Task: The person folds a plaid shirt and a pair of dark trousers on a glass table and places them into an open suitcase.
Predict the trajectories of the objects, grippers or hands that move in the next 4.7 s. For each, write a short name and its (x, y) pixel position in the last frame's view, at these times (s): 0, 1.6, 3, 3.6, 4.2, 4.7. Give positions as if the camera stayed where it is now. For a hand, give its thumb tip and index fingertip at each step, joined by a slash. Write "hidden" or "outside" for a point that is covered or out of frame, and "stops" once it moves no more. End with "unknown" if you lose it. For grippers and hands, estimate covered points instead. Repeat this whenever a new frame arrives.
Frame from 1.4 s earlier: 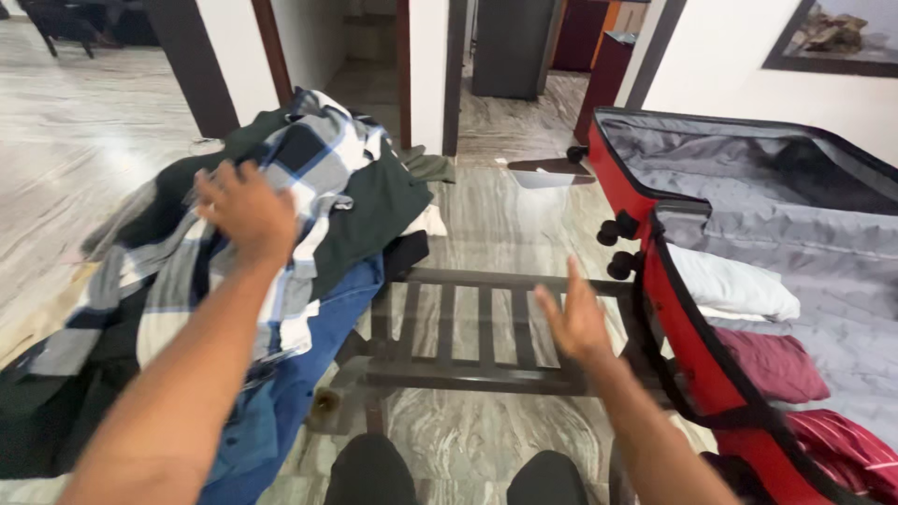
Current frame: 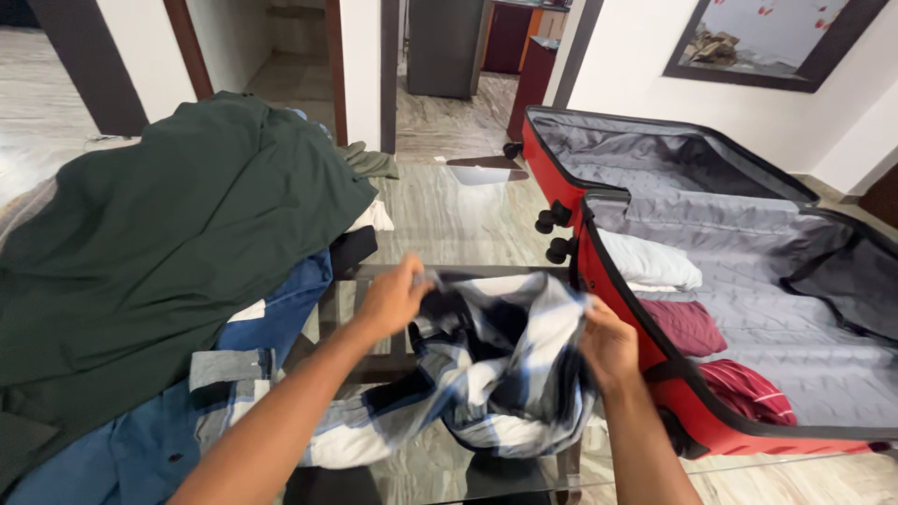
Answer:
blue, black and white plaid shirt: (498, 362) (508, 234) (458, 273) (471, 285) (466, 326) (461, 369)
right hand: (589, 310)/(569, 302) (666, 73)/(667, 78) (467, 266)/(487, 266) (572, 321)/(565, 321) (564, 345)/(563, 343) (539, 356)/(544, 356)

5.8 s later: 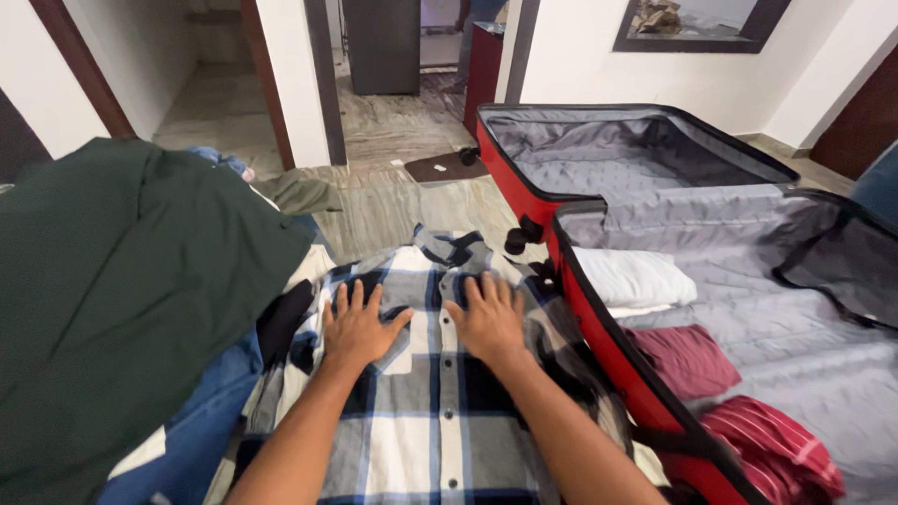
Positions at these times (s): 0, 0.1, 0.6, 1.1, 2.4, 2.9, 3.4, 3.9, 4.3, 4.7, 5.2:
blue, black and white plaid shirt: (428, 372) (418, 368) (412, 338) (421, 351) (441, 416) (459, 441) (441, 394) (442, 365) (451, 401) (468, 417) (472, 413)
left hand: (408, 314)/(374, 285) (395, 312)/(362, 281) (391, 301)/(351, 271) (402, 285)/(370, 262) (456, 458)/(412, 409) (475, 474)/(420, 424) (461, 429)/(403, 377) (486, 419)/(432, 369) (347, 386)/(325, 370) (279, 444)/(253, 434) (194, 438)/(151, 432)
right hand: (448, 306)/(473, 278) (449, 308)/(483, 277) (440, 278)/(462, 245) (426, 353)/(474, 313) (474, 461)/(496, 403) (499, 477)/(528, 427) (392, 328)/(415, 291) (410, 306)/(430, 270) (419, 313)/(440, 276) (353, 378)/(368, 339) (360, 396)/(364, 343)

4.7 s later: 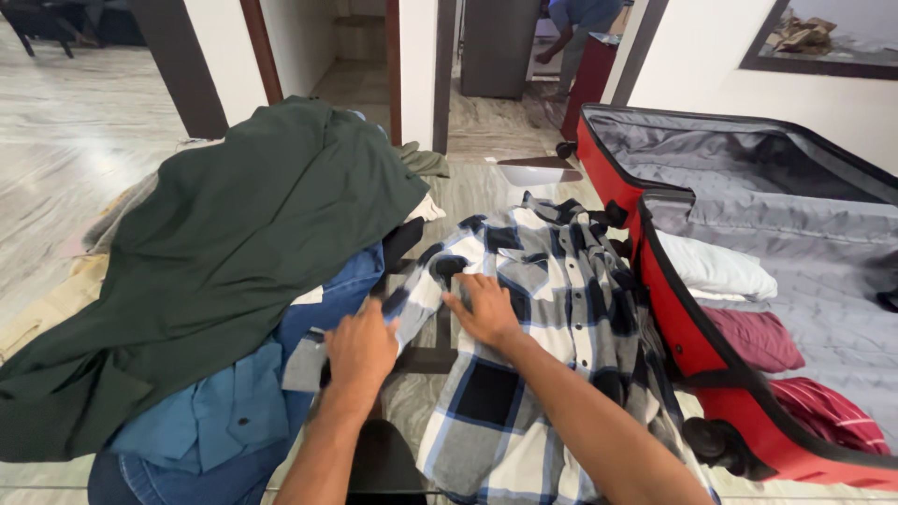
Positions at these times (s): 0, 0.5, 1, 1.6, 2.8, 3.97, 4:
blue, black and white plaid shirt: (533, 344) (535, 350) (532, 353) (530, 352) (525, 325) (521, 328) (518, 330)
left hand: (393, 323)/(375, 313) (330, 314)/(300, 306) (304, 310)/(279, 313) (390, 283)/(350, 256) (591, 263)/(579, 264) (491, 313)/(458, 294) (490, 326)/(456, 306)
right hand: (446, 298)/(460, 274) (447, 316)/(454, 278) (440, 316)/(444, 286) (506, 281)/(515, 265) (575, 284)/(599, 266) (485, 378)/(475, 351) (489, 355)/(483, 335)

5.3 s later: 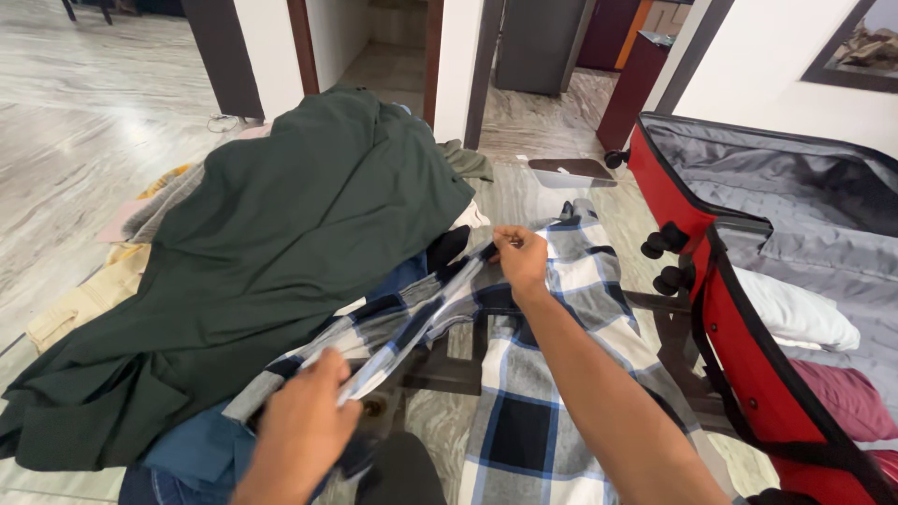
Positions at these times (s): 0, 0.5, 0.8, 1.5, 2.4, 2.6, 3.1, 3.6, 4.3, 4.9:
blue, black and white plaid shirt: (554, 351) (554, 345) (552, 366) (562, 382) (543, 355) (542, 342) (543, 332) (538, 315) (560, 292) (582, 307)
left hand: (350, 404)/(337, 371) (264, 360)/(225, 336) (458, 352)/(439, 312) (553, 286)/(563, 277) (519, 255)/(510, 244) (508, 251)/(494, 243) (500, 226)/(490, 218) (542, 262)/(516, 233) (560, 237)/(548, 223) (525, 278)/(519, 261)
right hand: (494, 235)/(494, 231) (457, 263)/(457, 253) (554, 284)/(559, 273) (646, 454)/(662, 449) (583, 290)/(591, 282) (562, 295)/(590, 282) (567, 294)/(595, 284) (550, 260)/(575, 244) (581, 231)/(605, 224) (569, 316)/(598, 300)

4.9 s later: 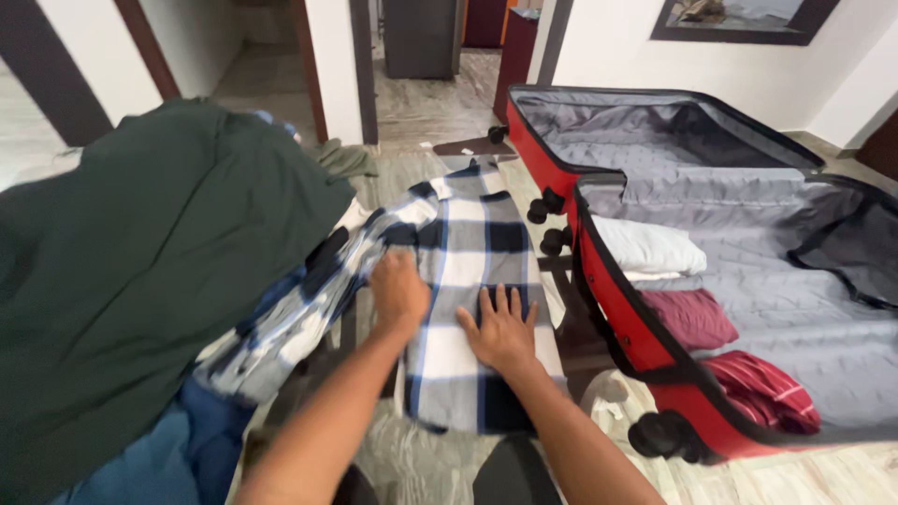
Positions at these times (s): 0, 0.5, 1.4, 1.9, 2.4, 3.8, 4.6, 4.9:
blue, black and white plaid shirt: (474, 295) (471, 300) (465, 296) (481, 310) (487, 311) (478, 333) (476, 299) (475, 293)
left hand: (416, 278)/(408, 262) (304, 299)/(296, 292) (398, 322)/(396, 308) (498, 336)/(489, 306) (473, 321)/(466, 288) (484, 414)/(477, 367) (425, 353)/(430, 331) (425, 342)/(420, 311)
right hand: (460, 306)/(488, 284) (466, 318)/(492, 299) (396, 241)/(407, 242) (490, 279)/(497, 282) (517, 337)/(534, 319) (498, 478)/(506, 409) (537, 378)/(525, 347) (527, 322)/(519, 299)

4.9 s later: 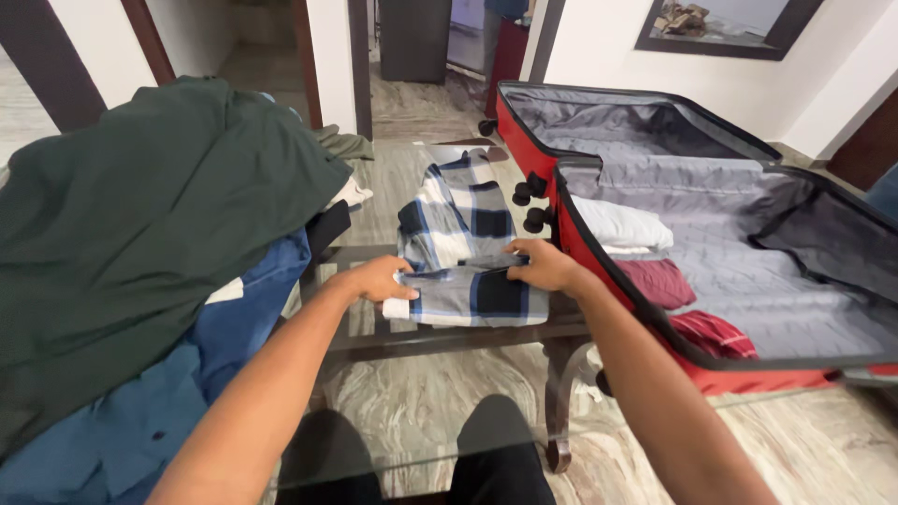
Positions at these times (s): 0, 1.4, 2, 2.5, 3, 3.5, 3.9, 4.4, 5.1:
blue, black and white plaid shirt: (463, 252) (463, 279) (456, 255) (454, 255) (450, 267) (453, 262) (452, 277) (453, 300) (461, 282)
left hand: (416, 297)/(411, 271) (435, 362)/(431, 320) (398, 278)/(388, 282) (401, 273)/(385, 256) (395, 286)/(369, 253) (459, 289)/(450, 265) (457, 306)/(448, 278) (461, 343)/(450, 302) (430, 284)/(416, 282)
right hand: (510, 278)/(503, 258) (515, 370)/(499, 307) (526, 282)/(516, 286) (510, 261)/(510, 271) (493, 285)/(520, 272) (464, 292)/(460, 269) (462, 307)/(459, 282) (463, 340)/(464, 304) (509, 296)/(510, 286)

